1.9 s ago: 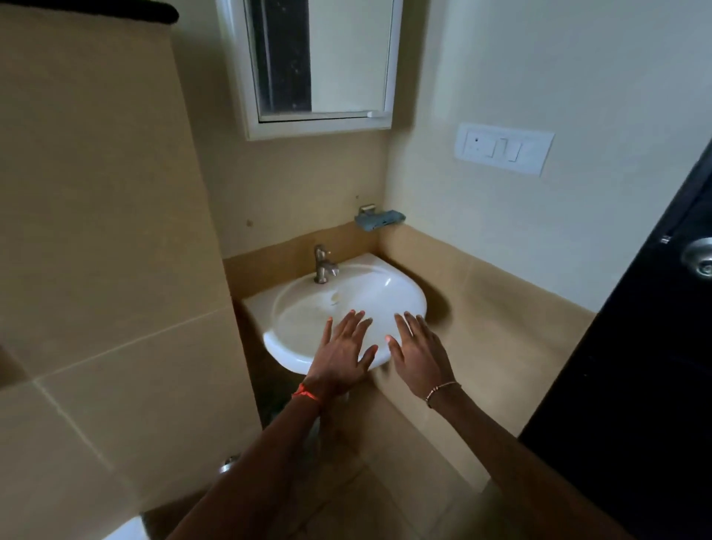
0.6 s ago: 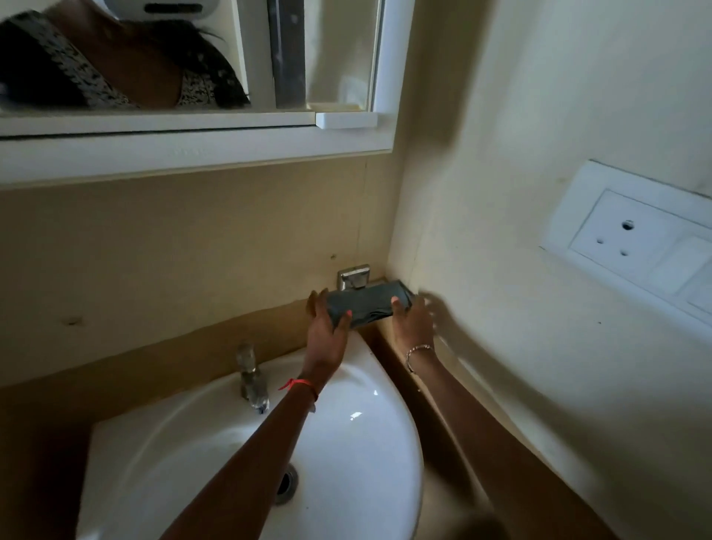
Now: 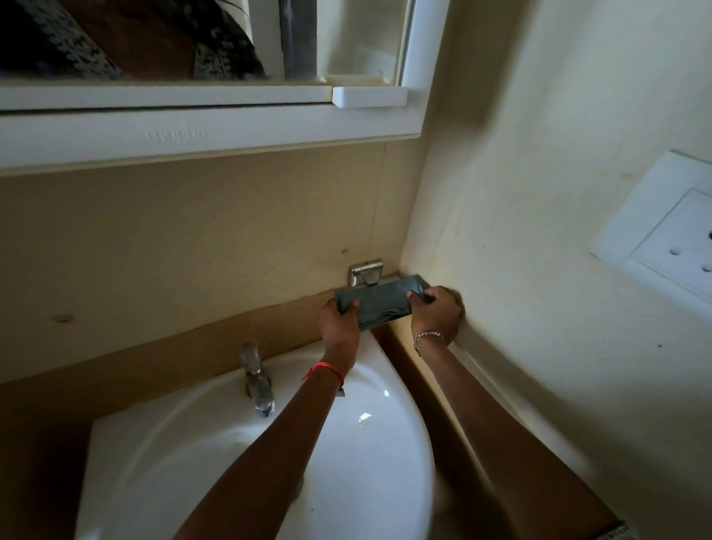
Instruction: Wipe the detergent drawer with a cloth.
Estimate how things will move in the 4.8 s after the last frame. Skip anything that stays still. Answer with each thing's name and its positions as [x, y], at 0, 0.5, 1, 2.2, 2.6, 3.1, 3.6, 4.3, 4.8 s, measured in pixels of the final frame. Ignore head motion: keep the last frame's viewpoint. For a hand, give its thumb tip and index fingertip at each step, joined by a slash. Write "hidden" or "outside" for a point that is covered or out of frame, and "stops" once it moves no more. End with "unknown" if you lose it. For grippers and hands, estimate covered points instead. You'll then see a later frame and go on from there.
blue-grey cloth: [380, 302] [374, 347] outside hidden hidden hidden hidden hidden hidden
left hand: [355, 301]/[354, 300] [335, 339]/[334, 339] outside unknown
right hand: [414, 292]/[422, 292] [407, 321]/[419, 321] outside/[212, 535] unknown

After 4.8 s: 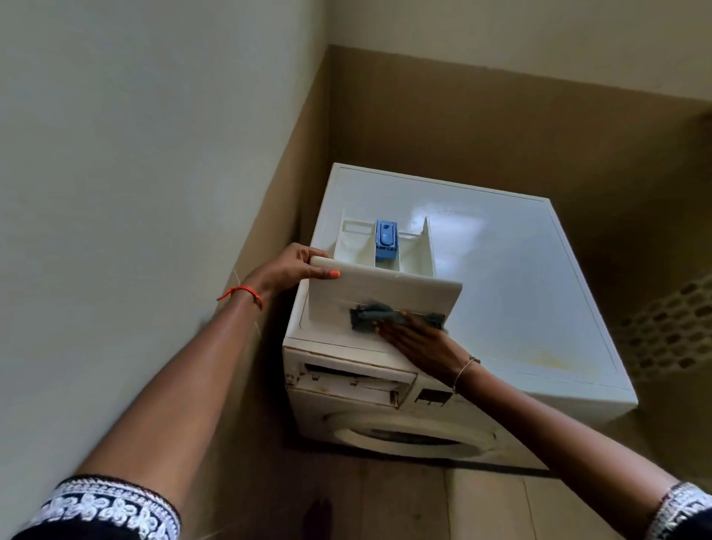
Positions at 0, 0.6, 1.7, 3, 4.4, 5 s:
blue-grey cloth: [389, 318] [453, 293] [463, 282] [445, 330] [372, 225] [365, 253]
white detergent drawer with blue insert: [385, 273] [381, 269] [380, 268] [380, 276] [378, 285] [381, 287]
left hand: [336, 272]/[338, 266] [337, 275]/[341, 266] [335, 275]/[340, 271] [374, 249]/[317, 260] [356, 212]/[363, 217] [358, 209]/[351, 209]
right hand: [421, 337]/[383, 329] [485, 309]/[442, 302] [433, 337]/[459, 282] [452, 328]/[445, 296] [345, 239]/[354, 206] [350, 304]/[346, 255]

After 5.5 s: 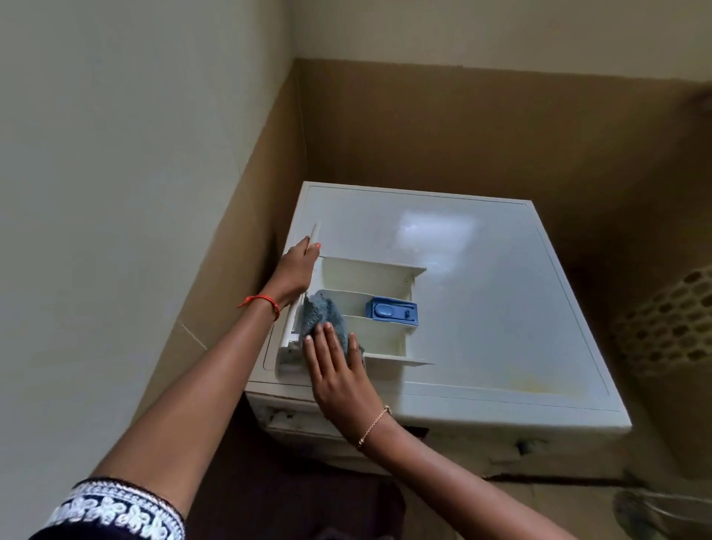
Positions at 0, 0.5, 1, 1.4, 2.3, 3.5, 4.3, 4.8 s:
blue-grey cloth: [324, 317] [385, 329] [469, 325] [333, 288] [396, 301] [369, 251] [423, 276] [444, 246]
white detergent drawer with blue insert: [356, 311] [353, 308] [353, 308] [355, 309] [349, 308] [350, 309] [350, 309] [360, 272]
left hand: [317, 243]/[323, 243] [316, 242]/[323, 251] [315, 242]/[322, 251] [317, 243]/[324, 250] [315, 243]/[325, 250] [315, 243]/[319, 239] [327, 243]/[330, 264] [321, 276]/[316, 213]
right hand: [326, 356]/[321, 341] [397, 366]/[384, 340] [476, 314]/[469, 317] [318, 327]/[306, 278] [435, 331]/[396, 295] [399, 273]/[379, 246] [435, 287]/[418, 271] [453, 278]/[443, 240]

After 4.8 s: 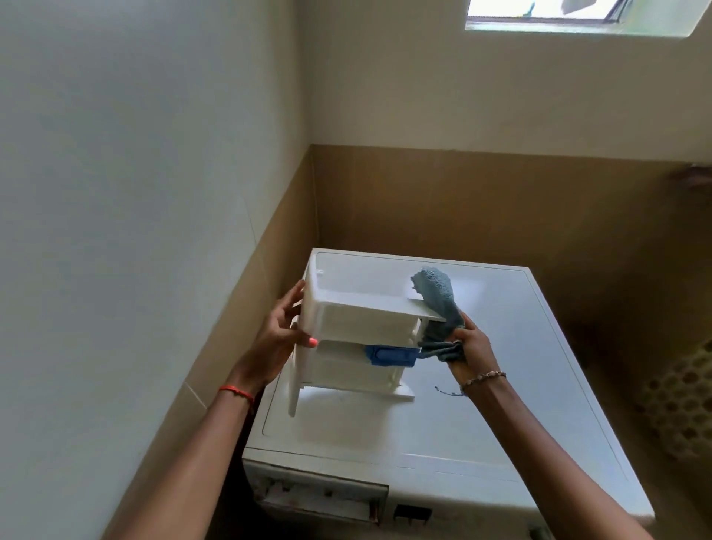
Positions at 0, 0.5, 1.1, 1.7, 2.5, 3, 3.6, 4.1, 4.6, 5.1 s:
blue-grey cloth: [439, 313] [438, 348] [322, 313] [354, 320] [433, 348] [431, 381] [427, 387] [327, 365] [363, 373] [392, 379]
white detergent drawer with blue insert: [358, 337] [348, 356] [354, 360] [339, 360] [343, 354] [349, 361] [336, 385] [345, 380] stops
left hand: [321, 342]/[319, 282] [283, 305]/[303, 301] [290, 279]/[299, 276] [297, 281]/[298, 270] [303, 272]/[311, 292] [309, 354]/[296, 312] [295, 377]/[282, 329] [293, 336]/[288, 309] stops
right hand: [449, 344]/[439, 307] [445, 387]/[434, 344] [296, 343]/[302, 291] [368, 387]/[359, 338] [439, 350]/[424, 343] [434, 404]/[423, 362] [432, 400]/[423, 357] [309, 422]/[308, 351] [380, 427]/[355, 376] [442, 420]/[402, 381]

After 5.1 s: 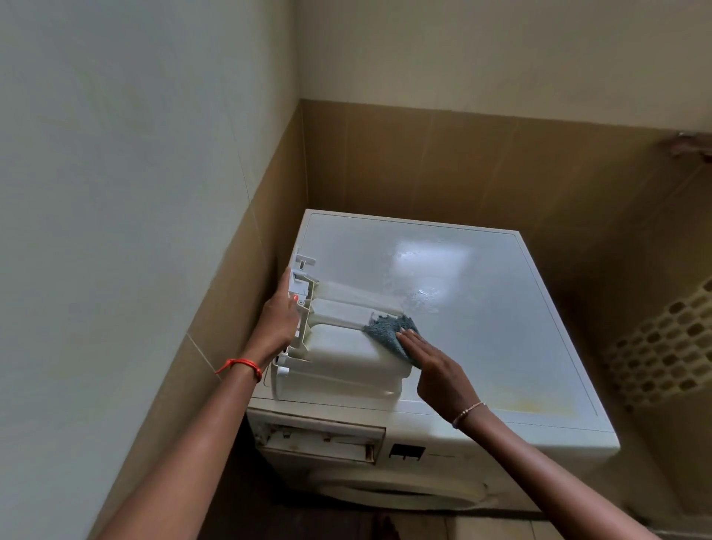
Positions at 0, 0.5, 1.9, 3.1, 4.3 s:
blue-grey cloth: [390, 332] [331, 276] [388, 271] [373, 294] [420, 330]
left hand: [296, 294]/[290, 263] [294, 286]/[289, 266] [303, 268]/[292, 263] [293, 275]/[291, 268] [315, 270]/[307, 288]
right hand: [438, 368]/[400, 334] [365, 307]/[341, 273] [404, 285]/[384, 259] [383, 295]/[375, 295] [415, 305]/[408, 314]

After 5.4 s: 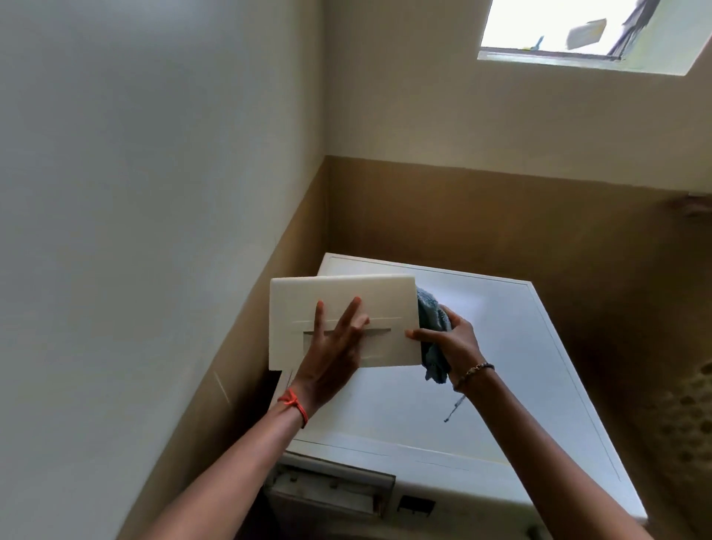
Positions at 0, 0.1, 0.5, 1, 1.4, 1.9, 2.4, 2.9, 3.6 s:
blue-grey cloth: [433, 333] [433, 352] [430, 401] [417, 426] [426, 418] [428, 299] [425, 302] [434, 254] [455, 250]
white detergent drawer with blue insert: [344, 321] [345, 335] [347, 358] [338, 377] [332, 385] [338, 388] stops
left hand: [347, 337]/[361, 312] [348, 352]/[363, 329] [343, 406]/[381, 385] [324, 432]/[364, 409] [341, 424]/[369, 387] [391, 239]/[405, 262] [398, 223]/[409, 226] [391, 189]/[407, 194] [446, 185]/[456, 189]
right hand: [406, 329]/[418, 307] [407, 350]/[419, 325] [406, 399]/[416, 375] [395, 432]/[402, 406] [416, 423]/[412, 399] [422, 290]/[405, 261] [436, 256]/[422, 300] [459, 232]/[458, 233] [472, 208]/[470, 190]

